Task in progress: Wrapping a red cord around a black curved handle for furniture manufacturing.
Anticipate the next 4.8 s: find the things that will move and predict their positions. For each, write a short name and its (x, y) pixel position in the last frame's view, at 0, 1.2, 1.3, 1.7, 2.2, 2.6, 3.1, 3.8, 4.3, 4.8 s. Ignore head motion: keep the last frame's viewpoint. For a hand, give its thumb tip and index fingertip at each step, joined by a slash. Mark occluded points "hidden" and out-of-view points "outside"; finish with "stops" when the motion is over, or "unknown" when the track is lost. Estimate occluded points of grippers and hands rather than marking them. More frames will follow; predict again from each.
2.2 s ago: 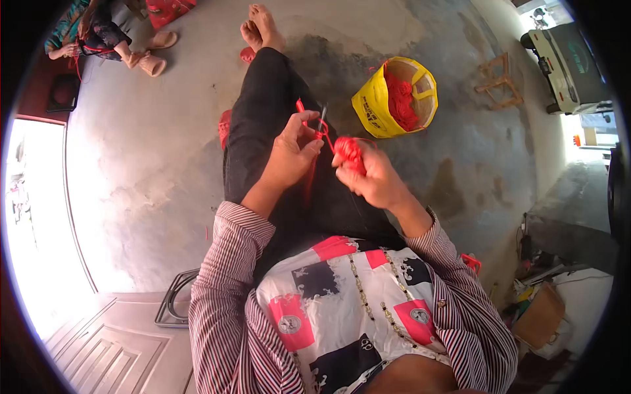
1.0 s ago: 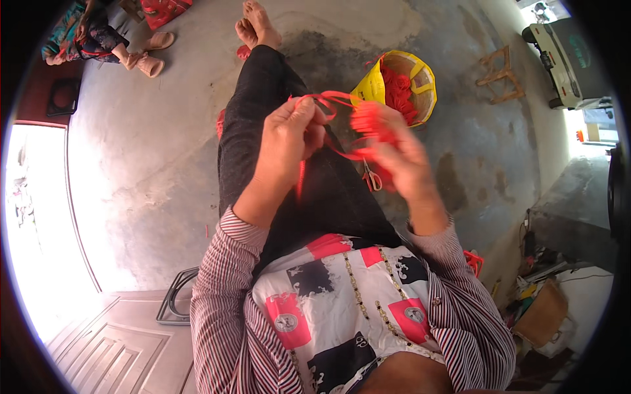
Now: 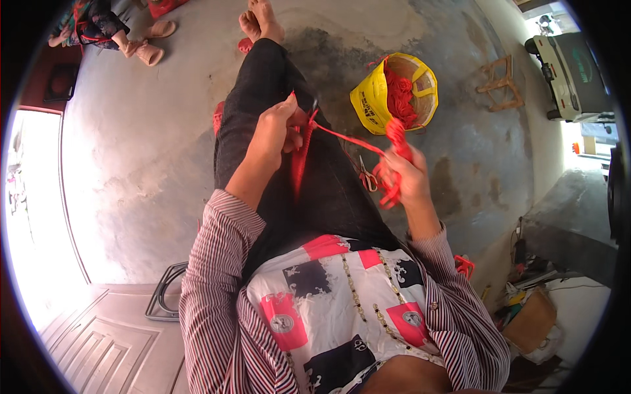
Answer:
bundle of red cord: (397, 160) (289, 106) (272, 103) (306, 109) (487, 185) (346, 125) (335, 174) (318, 117) (468, 172) (366, 140)
left hand: (295, 99)/(303, 117) (279, 88)/(288, 68) (262, 83)/(261, 60) (297, 111)/(300, 92) (314, 138)/(308, 125) (318, 138)/(313, 126) (316, 134)/(313, 118) (295, 94)/(298, 106) (304, 94)/(303, 110) (313, 105)/(308, 110)
right hand: (388, 155)/(389, 159) (348, 129)/(319, 137) (375, 114)/(340, 116) (323, 119)/(328, 109) (507, 170)/(500, 169) (337, 104)/(331, 94) (329, 194)/(327, 187) (315, 124)/(312, 110) (486, 159)/(472, 147) (363, 119)/(360, 122)

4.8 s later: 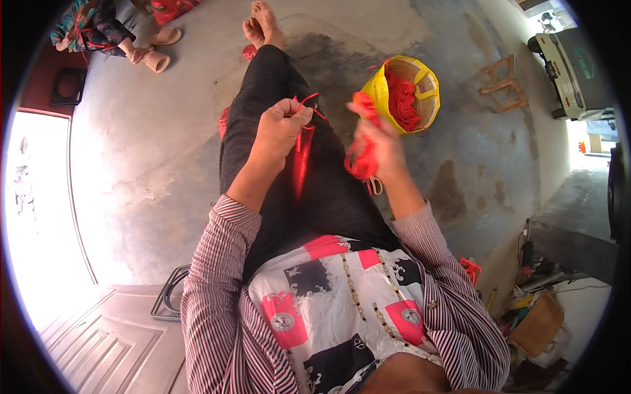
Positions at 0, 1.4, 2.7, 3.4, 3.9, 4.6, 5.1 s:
bundle of red cord: (365, 143) (358, 161) (450, 171) (346, 127) (368, 168) (318, 121) (479, 165)
black curved handle partly wrapped in red cord: (305, 148) (309, 121) (309, 148) (311, 150) (313, 149) (307, 147) (307, 147)
left hand: (312, 109)/(306, 115) (339, 156)/(339, 111) (315, 138)/(311, 125) (317, 138)/(314, 124) (322, 137)/(317, 121) (286, 99)/(290, 109) (305, 102)/(307, 115)
right hand: (362, 122)/(359, 125) (364, 120)/(334, 137) (482, 183)/(479, 178) (338, 127)/(337, 123) (352, 181)/(349, 163) (320, 129)/(323, 109) (490, 154)/(483, 155)

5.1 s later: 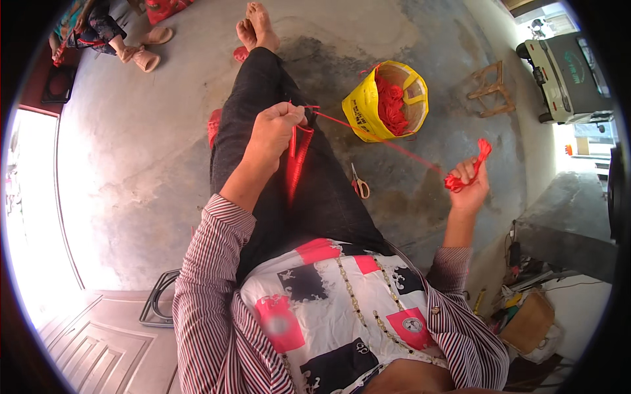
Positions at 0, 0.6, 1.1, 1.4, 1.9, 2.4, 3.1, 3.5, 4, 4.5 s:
bundle of red cord: (469, 169) (371, 145) (376, 169) (350, 181) (289, 119) (466, 183) (344, 171) (345, 202) (316, 123) (404, 145)
left hand: (300, 105)/(302, 119) (300, 116)/(302, 120) (301, 121)/(300, 124) (350, 177)/(351, 154) (291, 122)/(295, 104) (311, 143)/(306, 129) (312, 144)/(309, 126) (312, 142)/(308, 127) (295, 107)/(297, 117) (303, 106)/(309, 124)
right hand: (480, 158)/(473, 160) (358, 144)/(359, 149) (372, 163)/(370, 163) (356, 164)/(333, 175) (313, 129)/(315, 113) (483, 175)/(477, 162) (329, 160)/(337, 155) (336, 188)/(338, 175) (320, 132)/(320, 117) (425, 137)/(406, 130)

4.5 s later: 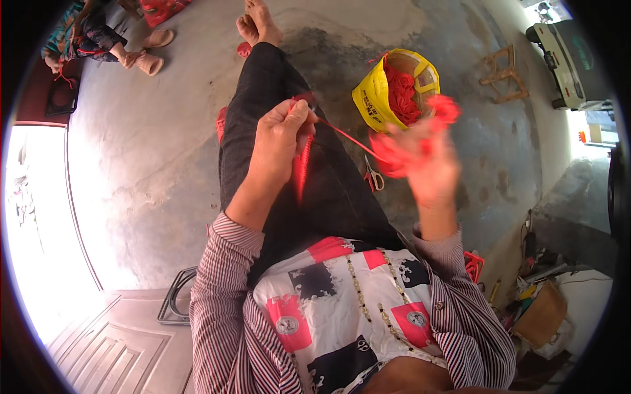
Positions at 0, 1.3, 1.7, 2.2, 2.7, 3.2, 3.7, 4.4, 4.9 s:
bundle of red cord: (414, 140) (276, 108) (360, 115) (382, 138) (348, 168) (337, 121) (351, 110) (412, 178) (297, 119)
left hand: (307, 103)/(315, 121) (277, 110)/(288, 82) (305, 127)/(302, 110) (320, 137)/(316, 129) (322, 137)/(317, 121) (292, 101)/(297, 109) (309, 94)/(316, 114) (307, 122)/(304, 122) (298, 113)/(302, 92)
right hand: (437, 131)/(416, 124) (342, 120)/(331, 104) (383, 119)/(381, 105) (384, 121)/(381, 114) (338, 173)/(336, 166) (341, 129)/(333, 116) (371, 118)/(366, 99) (418, 159)/(408, 164) (360, 124)/(338, 131)

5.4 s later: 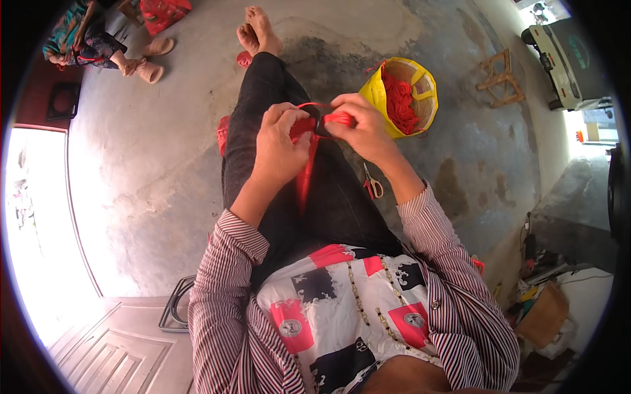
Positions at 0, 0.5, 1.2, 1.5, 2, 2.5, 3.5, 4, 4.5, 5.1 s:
bundle of red cord: (317, 122) (359, 313) (328, 129) (309, 126) (447, 184) (449, 201) (276, 133) (443, 155) (350, 148) (347, 205)
left hand: (302, 131)/(303, 115) (319, 142)/(316, 126) (297, 113)/(303, 124) (294, 101)/(297, 116) (310, 118)/(310, 122) (302, 121)/(304, 123) (276, 132)/(289, 113) (317, 157)/(310, 144) (323, 157)/(316, 145) (321, 154)/(314, 138)
right hand: (332, 125)/(337, 115) (371, 324)/(364, 297) (341, 133)/(331, 119) (318, 131)/(319, 110) (473, 163)/(452, 167) (450, 187)/(450, 190) (330, 136)/(323, 123) (465, 153)/(462, 144) (344, 142)/(339, 131) (343, 230)/(330, 216)

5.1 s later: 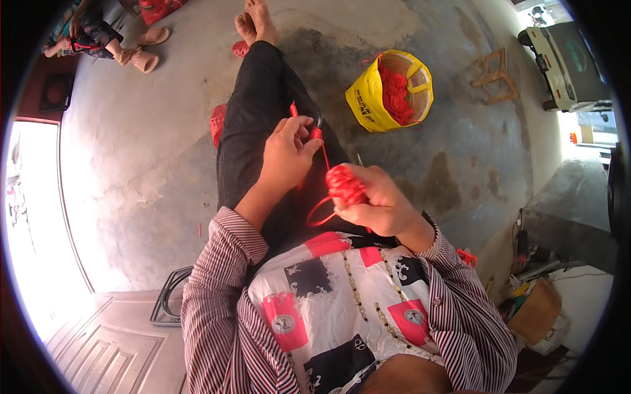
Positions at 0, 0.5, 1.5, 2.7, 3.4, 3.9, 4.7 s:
bundle of red cord: (346, 187) (321, 122) (404, 189) (382, 136) (346, 358) (319, 123) (404, 200)
left hand: (318, 140)/(311, 123) (293, 107)/(302, 116) (306, 120)/(303, 118) (313, 137)/(307, 125) (316, 125)/(311, 114) (291, 100)/(297, 111) (288, 92)/(298, 115)
right hand: (342, 214)/(329, 198) (328, 127)/(319, 109) (406, 178)/(400, 182) (399, 140)/(398, 127) (379, 381)/(345, 348) (319, 123)/(319, 111) (407, 180)/(397, 183)

